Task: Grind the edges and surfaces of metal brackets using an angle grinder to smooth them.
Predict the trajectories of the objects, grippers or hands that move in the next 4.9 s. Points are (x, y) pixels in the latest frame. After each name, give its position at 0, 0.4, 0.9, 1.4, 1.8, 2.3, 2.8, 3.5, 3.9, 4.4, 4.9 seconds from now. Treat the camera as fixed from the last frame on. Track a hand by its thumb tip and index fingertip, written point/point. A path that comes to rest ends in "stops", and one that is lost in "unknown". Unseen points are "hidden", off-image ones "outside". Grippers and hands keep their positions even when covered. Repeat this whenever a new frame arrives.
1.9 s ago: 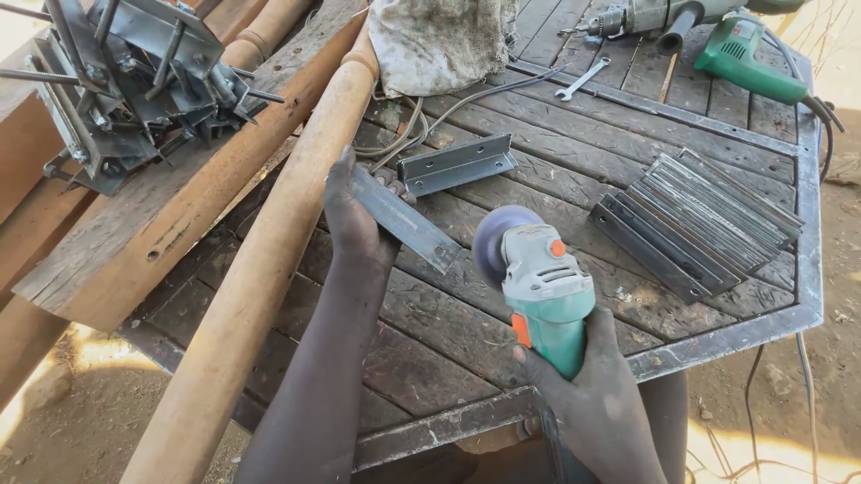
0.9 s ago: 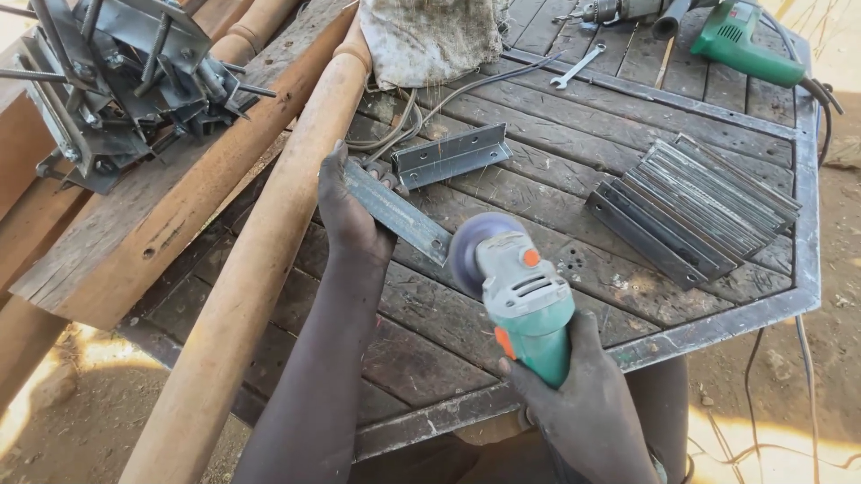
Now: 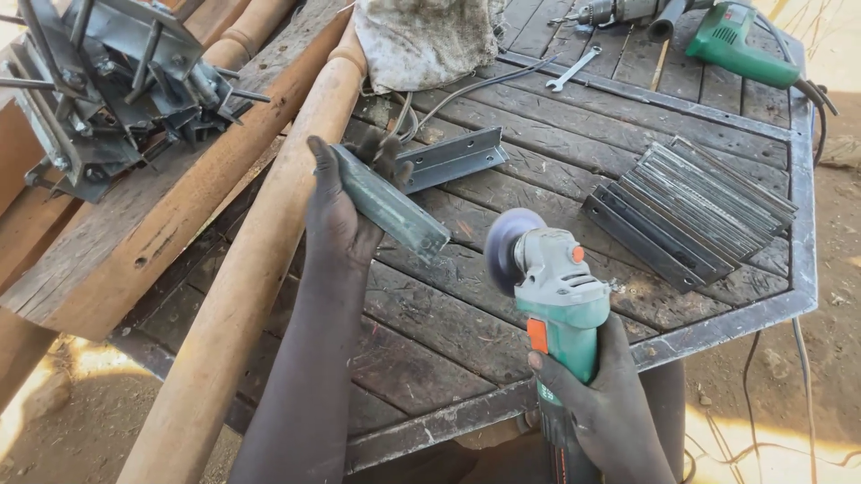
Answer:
teal and grey angle grinder: (562, 308) (528, 314) (534, 307) (549, 313) (510, 329) (505, 326) (507, 324) (513, 330) (521, 327) (522, 306) (522, 323)
drilled steel angle bracket: (389, 202) (386, 214) (390, 216) (374, 202) (382, 210) (377, 211) (379, 208) (381, 221) (364, 204) (382, 214) (374, 206)
left hand: (311, 142)/(371, 133) (310, 146)/(356, 159) (316, 146)/(356, 158) (305, 164)/(332, 168) (323, 171)/(342, 176) (313, 169)/(342, 178) (312, 169)/(334, 175) (321, 147)/(327, 182) (287, 155)/(310, 176) (307, 158)/(342, 169) (299, 157)/(330, 154)
right hand: (536, 356)/(561, 306) (499, 368)/(529, 324) (505, 359)/(537, 303) (534, 355)/(537, 319) (503, 370)/(502, 320) (495, 375)/(503, 314) (490, 374)/(503, 310) (521, 381)/(495, 341) (503, 379)/(517, 320) (496, 354)/(524, 297) (516, 368)/(510, 332)

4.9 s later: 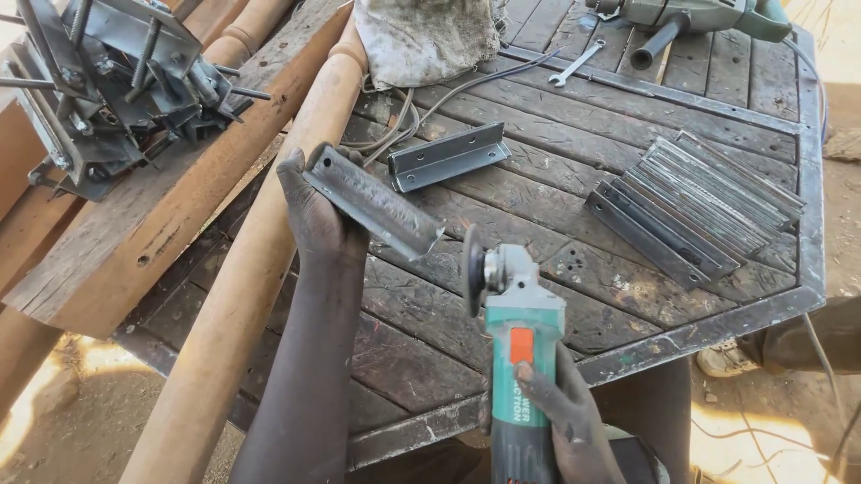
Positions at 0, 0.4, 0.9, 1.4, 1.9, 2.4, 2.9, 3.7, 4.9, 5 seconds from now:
teal and grey angle grinder: (523, 320) (505, 331) (518, 327) (512, 329) (515, 329) (518, 327) (545, 333) (813, 378) (722, 329) (679, 299)
drilled steel angle bracket: (374, 202) (387, 212) (399, 216) (396, 218) (395, 217) (397, 223) (394, 224) (470, 155) (469, 142) (469, 142)
drilled steel angle bracket: (643, 241) (643, 241) (643, 241) (643, 241) (643, 241) (643, 241) (643, 241) (643, 241) (508, 249) (498, 251)
left hand: (298, 152)/(329, 149) (323, 156)/(344, 158) (338, 155)/(349, 158) (338, 155)/(355, 159) (337, 162)/(350, 164) (342, 164)/(354, 164) (383, 147)/(385, 154) (453, 154)/(456, 133) (518, 194)/(523, 223) (507, 199)/(508, 229)
right hand: (517, 365)/(512, 328) (493, 380)/(509, 320) (515, 369)/(511, 329) (492, 381)/(516, 316) (502, 379)/(517, 318) (529, 372)/(496, 353) (544, 385)/(525, 349) (818, 436)/(730, 381) (688, 378)/(690, 340) (635, 345)/(651, 308)

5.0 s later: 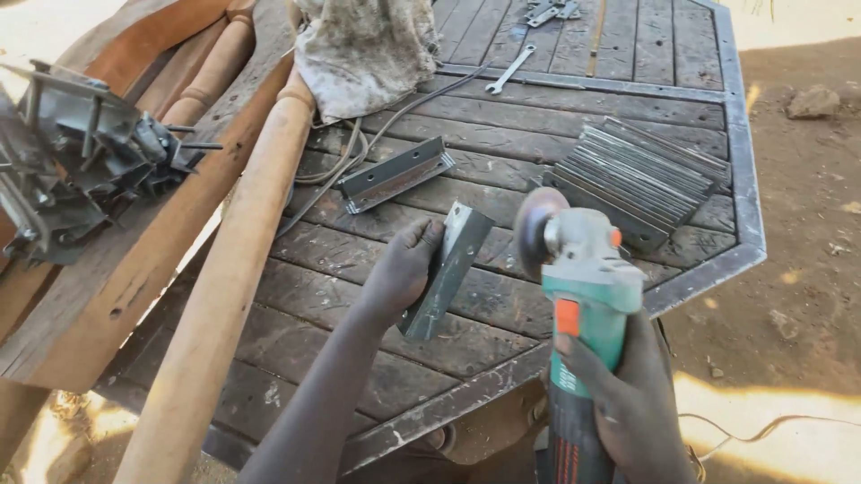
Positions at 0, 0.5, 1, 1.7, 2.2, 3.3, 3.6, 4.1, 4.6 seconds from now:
teal and grey angle grinder: (593, 289) (545, 267) (551, 274) (526, 286) (524, 281) (530, 287) (529, 287) (530, 291) (539, 293)
drilled steel angle bracket: (447, 272) (421, 260) (423, 263) (415, 252) (407, 246) (419, 256) (425, 268) (423, 259) (430, 257)
left hand: (442, 224)/(449, 250) (407, 214)/(418, 243) (402, 215)/(415, 239) (399, 216)/(404, 246) (387, 220)/(399, 239) (410, 247)/(425, 239) (419, 259)/(438, 249) (407, 262)/(426, 244) (414, 260)/(431, 252)
right hand: (560, 337)/(576, 301) (514, 313)/(546, 279) (568, 312)/(523, 314) (558, 316)/(510, 326) (551, 312)/(511, 327) (508, 334)/(535, 298) (507, 334)/(537, 304) (515, 337)/(528, 292) (554, 331)/(531, 329)

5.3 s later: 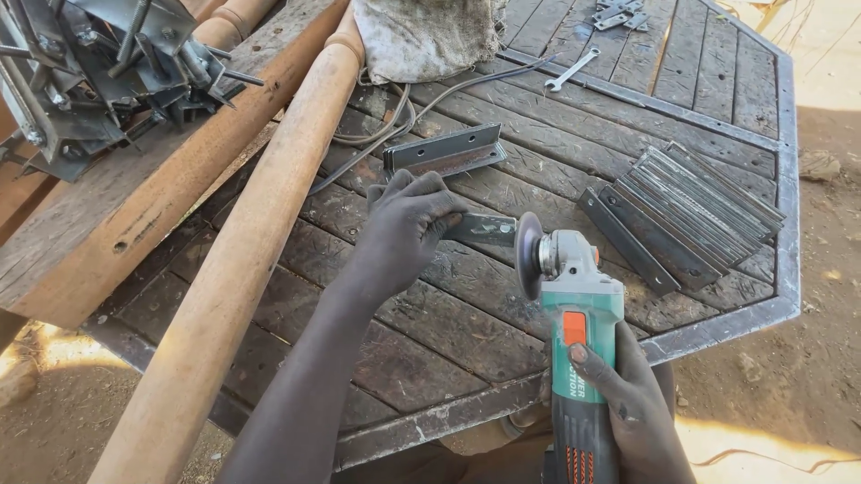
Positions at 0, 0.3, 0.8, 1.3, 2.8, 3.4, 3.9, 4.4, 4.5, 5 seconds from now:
teal and grey angle grinder: (583, 301) (576, 306) (587, 302) (560, 317) (556, 325) (532, 329) (535, 334) (572, 303) (552, 301) (551, 302)
drilled steel angle bracket: (461, 227) (458, 219) (406, 206) (383, 201) (408, 191) (419, 198) (425, 201) (420, 207) (417, 203) (415, 201)
left hand: (455, 225)/(472, 217) (448, 224)/(459, 196) (432, 174)/(410, 159) (353, 154)/(374, 161) (390, 167)/(386, 157) (407, 175)/(403, 167) (409, 179)/(407, 171) (414, 178)/(405, 172) (417, 185)/(408, 168) (411, 179)/(408, 174)
right hand: (574, 348)/(570, 326) (566, 351)/(567, 311) (576, 348)/(574, 317) (537, 365)/(555, 315) (532, 377)/(561, 330) (512, 389)/(543, 329) (517, 395)/(543, 333) (542, 355)/(589, 318) (525, 356)/(575, 313) (526, 355)/(573, 322)

